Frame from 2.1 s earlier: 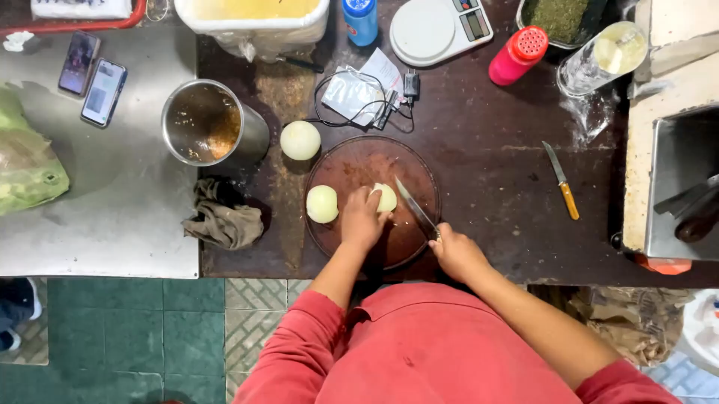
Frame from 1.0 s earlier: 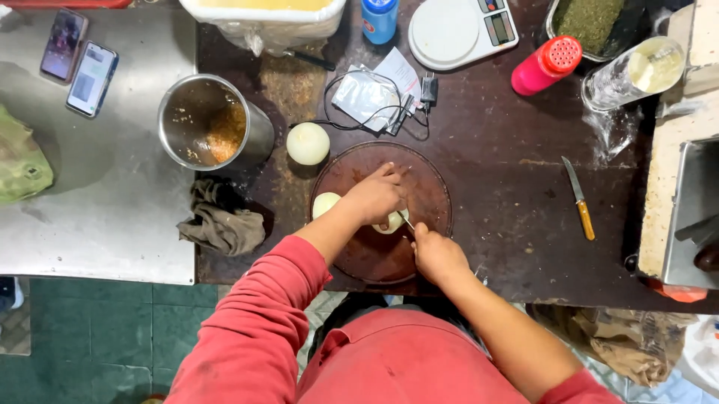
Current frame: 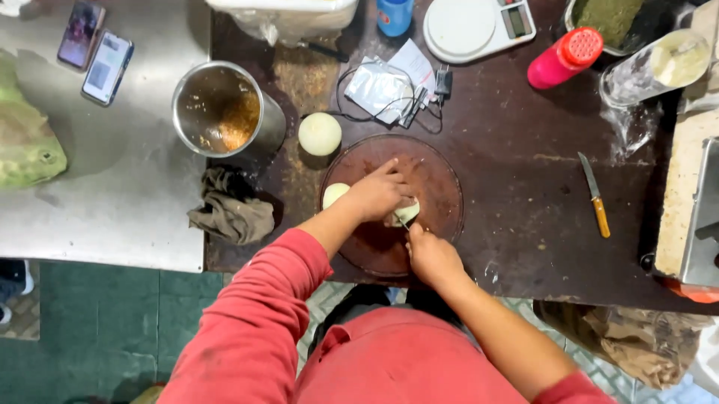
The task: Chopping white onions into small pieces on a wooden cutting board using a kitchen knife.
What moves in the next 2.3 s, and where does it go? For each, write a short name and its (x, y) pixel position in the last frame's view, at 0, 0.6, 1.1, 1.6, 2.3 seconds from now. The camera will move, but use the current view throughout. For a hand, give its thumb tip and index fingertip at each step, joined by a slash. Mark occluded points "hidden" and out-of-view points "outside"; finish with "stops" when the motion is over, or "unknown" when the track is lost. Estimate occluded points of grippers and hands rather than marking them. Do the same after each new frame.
large kitchen knife: (403, 223) (397, 225) (463, 243) (513, 257) (533, 290)
white onion half: (404, 210) (402, 210) (383, 209) (364, 208) (385, 212)
white onion half: (335, 196) (335, 196) (335, 196) (251, 203) (270, 204)

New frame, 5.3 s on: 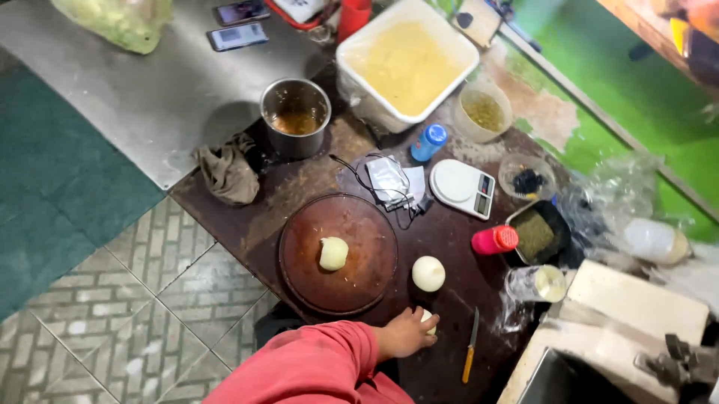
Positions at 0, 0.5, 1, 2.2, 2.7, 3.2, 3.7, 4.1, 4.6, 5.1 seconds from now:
large kitchen knife: hidden hidden outside (352, 272) (350, 266) (349, 247) (351, 248) (356, 251) (362, 259) (371, 255)
white onion half: (333, 254) (333, 254) (333, 254) (338, 255) (339, 253) (343, 247) (344, 245) (342, 247) (343, 246) (334, 236)
steel pot with orange mixture: (295, 116) (295, 116) (305, 133) (350, 132) stops
left hand: (419, 344)/(430, 342) (305, 222)/(295, 205) (292, 130)/(282, 114) (341, 276)/(343, 238) (342, 271)/(344, 239) (341, 268)/(345, 241) (341, 268)/(344, 241) (340, 268)/(343, 241) (339, 268)/(343, 241) (336, 256)/(340, 234)

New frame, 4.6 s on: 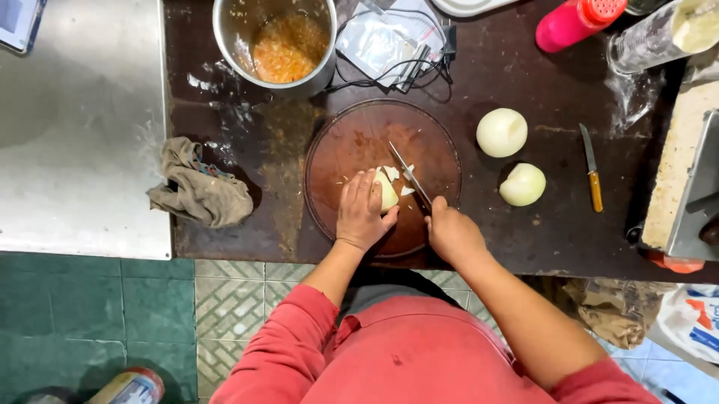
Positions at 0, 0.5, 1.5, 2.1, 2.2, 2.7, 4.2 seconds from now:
large kitchen knife: (411, 180) (418, 169) (404, 168) (407, 175) (408, 165) (418, 174) (419, 197)
white onion half: (382, 192) (365, 193) (353, 187) stops
left hand: (394, 209)/(378, 184) (382, 205)/(369, 181) (398, 179)/(397, 180) (392, 172)/(392, 172) (393, 172)/(393, 171) (395, 190)/(392, 188) (410, 193)/(409, 190)
right hand: (425, 221)/(439, 215) (433, 215)/(448, 207) (420, 208)/(433, 202) (420, 218)/(433, 211) (422, 208)/(435, 201) (430, 214)/(444, 207) (438, 229)/(448, 221)

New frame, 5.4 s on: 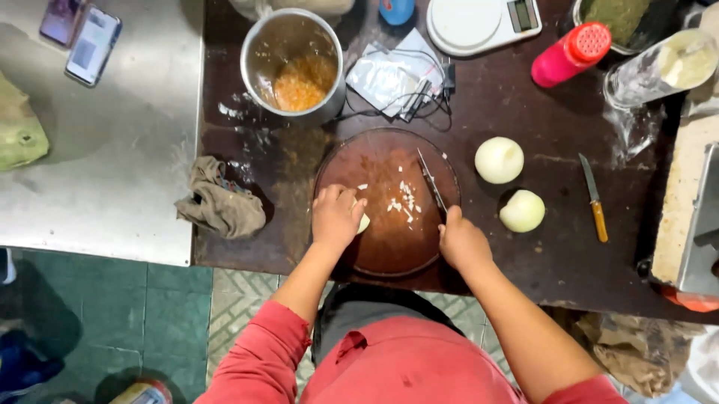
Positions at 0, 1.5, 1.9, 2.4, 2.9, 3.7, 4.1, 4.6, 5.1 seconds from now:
large kitchen knife: (433, 186) (391, 203) (402, 216) (383, 205) (382, 208) (388, 208) (377, 193) (378, 201) (385, 208)
left hand: (364, 206)/(355, 198) (369, 230)/(345, 195) (379, 231)/(356, 195) stops
right hand: (440, 229)/(456, 223) (408, 242)/(421, 235) (413, 252)/(426, 244) (397, 243)/(407, 232) (397, 238)/(407, 232) (404, 250)/(416, 240) (390, 231)/(398, 218) (391, 236)/(403, 225) (399, 242)/(410, 229)

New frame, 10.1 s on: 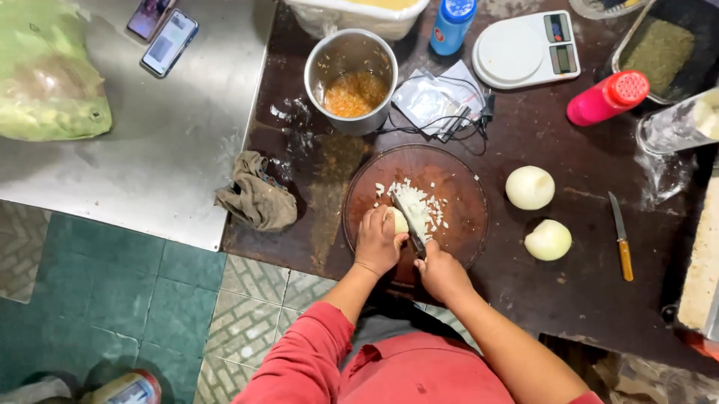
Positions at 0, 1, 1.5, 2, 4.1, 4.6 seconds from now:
large kitchen knife: (409, 226) (401, 209) (459, 219) (521, 229) hidden hidden
white onion half: (393, 221) (367, 234) (354, 227) (354, 227) (378, 232) (375, 241)
left hand: (406, 236)/(392, 211) (378, 246)/(374, 223) (427, 250)/(440, 237) (409, 243)/(410, 203) (387, 247)/(372, 223) (434, 232)/(430, 232)
right hand: (416, 260)/(429, 251) (405, 243)/(416, 233) unknown

